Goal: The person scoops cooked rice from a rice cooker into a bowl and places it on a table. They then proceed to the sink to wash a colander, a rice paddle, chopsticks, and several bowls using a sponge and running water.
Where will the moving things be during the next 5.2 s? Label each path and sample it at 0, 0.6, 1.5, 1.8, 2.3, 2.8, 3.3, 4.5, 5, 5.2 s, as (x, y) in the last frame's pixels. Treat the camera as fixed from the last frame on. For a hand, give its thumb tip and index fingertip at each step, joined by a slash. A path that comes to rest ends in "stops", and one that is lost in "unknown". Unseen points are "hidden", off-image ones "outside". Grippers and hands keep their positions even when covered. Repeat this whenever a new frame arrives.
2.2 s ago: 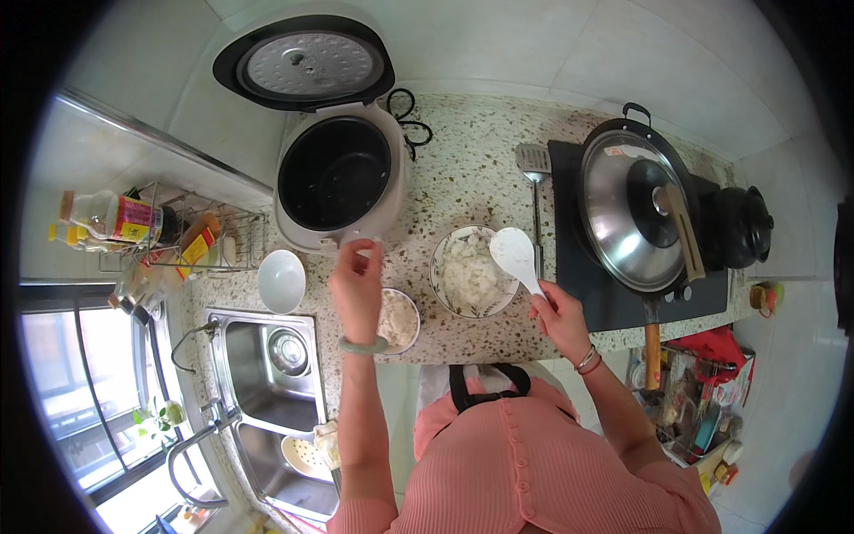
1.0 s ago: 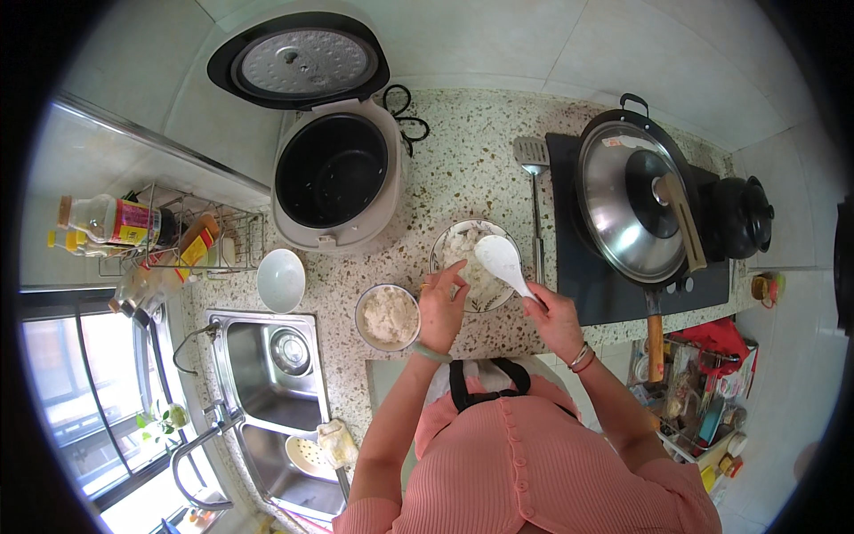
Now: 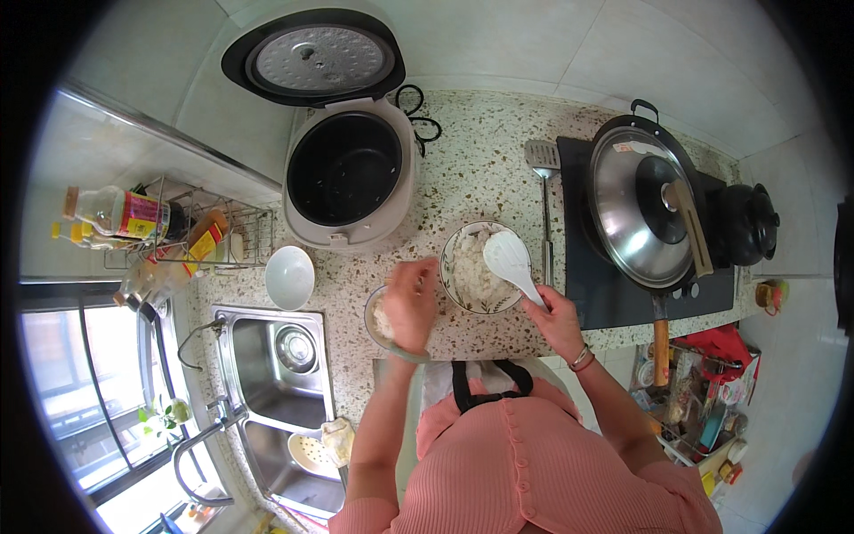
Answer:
white plastic rice paddle: (511, 263) (515, 254) (512, 259) (499, 249) (500, 259) (509, 261) (505, 251) (479, 279) (487, 285) (494, 280)
small blue-and-white patterned bowl: (379, 318) (379, 318) (379, 318) (379, 318) (379, 318) (379, 318) (393, 318) (479, 256) (549, 243) (544, 239)
left hand: (433, 273)/(430, 263) (367, 232)/(360, 231) (474, 291)/(475, 281) (430, 278)/(427, 269) (367, 233)/(361, 232) (416, 295)/(415, 292) (380, 334)/(371, 320) (439, 275)/(411, 249) (476, 273)/(458, 238) (473, 268)/(453, 235)
right hand: (524, 303)/(526, 294) (521, 296)/(527, 296) (515, 297)/(518, 296) (509, 289)/(513, 286) (510, 298)/(516, 296) (527, 295)/(529, 285) (530, 280)/(531, 271) (513, 308)/(510, 300) (507, 305)/(508, 300) (518, 306)/(519, 303)

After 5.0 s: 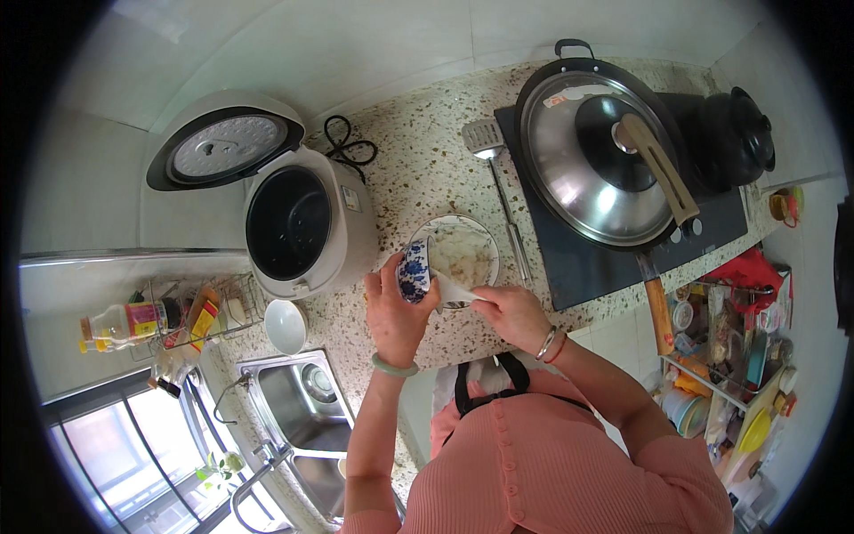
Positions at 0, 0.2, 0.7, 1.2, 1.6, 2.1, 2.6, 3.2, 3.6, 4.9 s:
white plastic rice paddle: (451, 290) (460, 281) (492, 265) (480, 264) (468, 257) (465, 246) (465, 276) (475, 291) (465, 259) (441, 289)
small blue-and-white patterned bowl: (415, 271) (417, 264) (414, 266) (410, 265) (405, 267) (398, 275) (387, 287) (383, 302) (384, 308) (408, 302)
left hand: (432, 283)/(401, 255) (429, 279)/(398, 253) (422, 274)/(391, 255) (420, 274)/(390, 253) (414, 277)/(385, 254) (410, 283)/(378, 261) (389, 292)/(365, 275) (372, 307)/(356, 292) (356, 317)/(355, 303) (401, 308)/(382, 290)
right hand: (475, 305)/(478, 298) (490, 302)/(492, 297) (512, 291)/(512, 283) (509, 295)/(507, 290) (492, 283)/(494, 292) (488, 274)/(487, 289) (492, 304)/(501, 307) (509, 309)/(518, 306) (497, 286)/(507, 289) (479, 301)/(491, 297)

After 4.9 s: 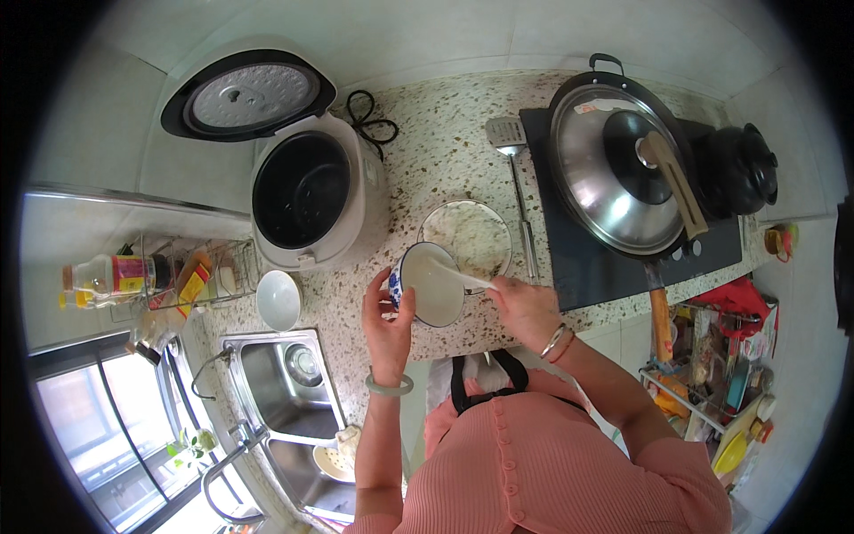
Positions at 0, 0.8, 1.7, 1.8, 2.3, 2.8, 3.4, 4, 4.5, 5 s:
white plastic rice paddle: (456, 276) (478, 269) (510, 267) (507, 266) (378, 310) (374, 312) (392, 335) (410, 355) (367, 309) (382, 306)
small blue-and-white patterned bowl: (427, 283) (375, 303) (368, 301) stops
left hand: (410, 292)/(391, 272) (367, 327)/(362, 308) (364, 325)/(361, 307) (362, 325)/(358, 309) (352, 337)/(350, 328) (444, 324)/(441, 306) (441, 350)/(435, 331) (386, 365)/(385, 352) (417, 390)/(430, 383) (430, 368)/(433, 358)
right hand: (489, 293)/(501, 291) (510, 297)/(518, 310) (540, 298)/(546, 304) (537, 301)/(542, 314) (396, 328)/(397, 341) (513, 283)/(509, 270) (465, 331)/(448, 319) (460, 334)/(453, 324) (433, 324)/(423, 336) (438, 301)/(425, 325)

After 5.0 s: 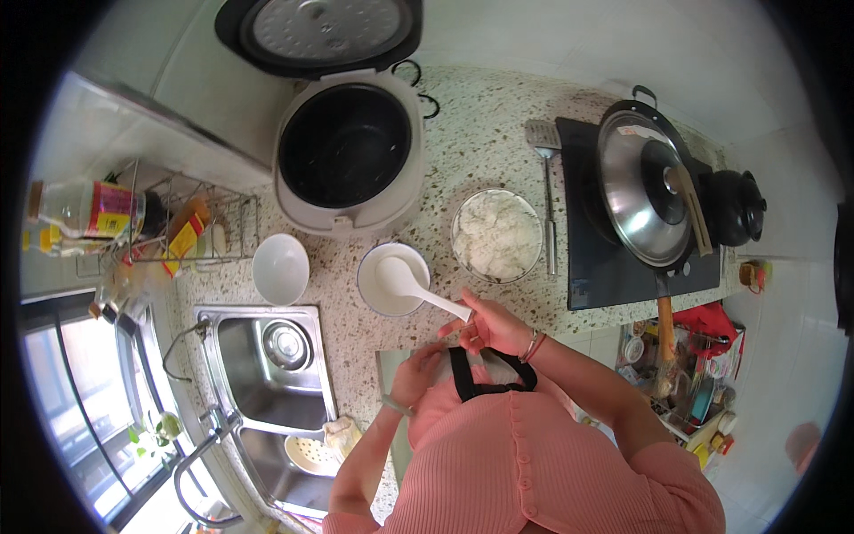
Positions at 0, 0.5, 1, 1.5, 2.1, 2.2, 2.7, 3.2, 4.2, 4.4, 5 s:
large bowl of cooked rice: (496, 235) (496, 235) (498, 233) (505, 235) (588, 226) (605, 217) (651, 190) (614, 189) (578, 214) (597, 231) (705, 344)
steel wok lid with handle: (647, 187) (647, 187) (651, 189) (649, 190) (662, 187) (679, 179) (735, 169) (683, 182) (656, 179) stops
left hand: (437, 357)/(438, 347) (495, 315)/(478, 290) (486, 275)/(468, 257) (491, 274)/(473, 257) (539, 279)/(529, 253) (552, 270)/(543, 243) (610, 222)/(600, 198) (567, 236)/(555, 207) (534, 261)/(523, 235) (541, 272)/(530, 241) (656, 348)/(660, 317)
right hand: (467, 287)/(444, 311) (597, 250)/(575, 248) (676, 216)/(687, 205) (673, 210)/(678, 203) (689, 210)/(688, 203) (709, 205)/(704, 199) (766, 205)/(761, 208) (704, 207)/(701, 201) (688, 206)/(698, 198) (689, 234)/(670, 216) (692, 353)/(679, 337)

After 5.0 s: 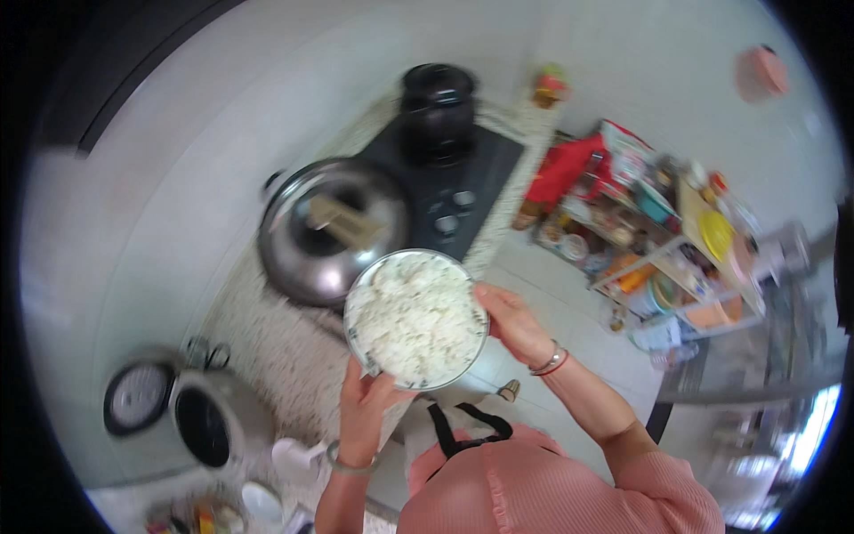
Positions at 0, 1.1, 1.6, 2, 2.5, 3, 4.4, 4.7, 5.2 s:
large bowl of cooked rice: (416, 319) (713, 255) (696, 221) (686, 214) (690, 213) (697, 210) stops
small white bowl of chili sauce: hidden (712, 204) (712, 204) (712, 204) (712, 204) (712, 204) (703, 209) (703, 209) (736, 194)
left hand: (392, 371)/(383, 338) (693, 263)/(689, 255) (682, 225)/(677, 219) (675, 218)/(668, 213) (676, 217)/(671, 213) (679, 218)/(675, 213) (676, 225)/(666, 209) (685, 225)/(679, 215) (712, 234)/(713, 243)
right hand: (480, 290)/(459, 292) (720, 272)/(708, 271) (703, 239)/(695, 236) (690, 240)/(683, 231) (701, 242)/(692, 237) (707, 245)/(697, 241) (704, 221)/(699, 224) (707, 225)/(705, 227) (717, 236)/(706, 238)

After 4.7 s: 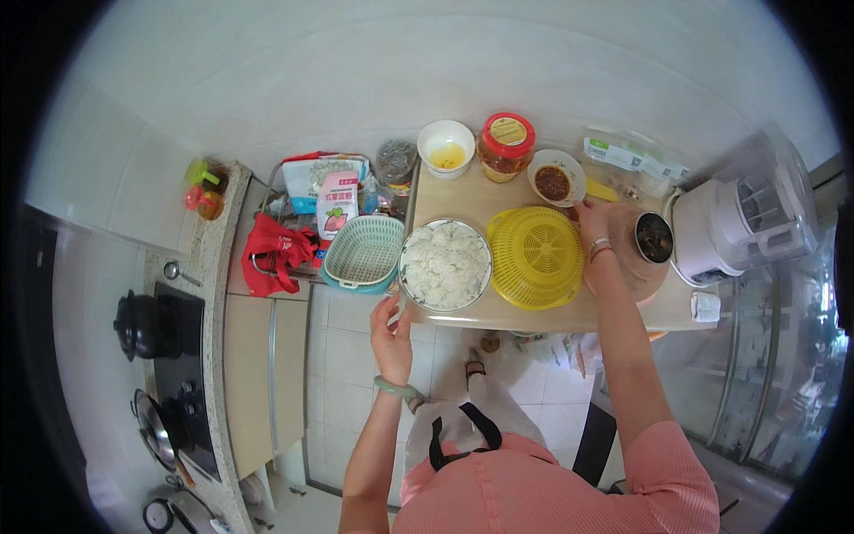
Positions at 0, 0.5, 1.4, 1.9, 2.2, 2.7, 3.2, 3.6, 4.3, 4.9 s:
small white bowl of chili sauce: (555, 179) (532, 203) hidden hidden hidden hidden hidden hidden hidden hidden
left hand: (406, 314)/(394, 296) (401, 375)/(432, 372) outside outside outside outside outside outside outside outside
right hand: (577, 202)/(578, 201) (444, 357)/(416, 364) outside outside outside outside outside outside outside outside

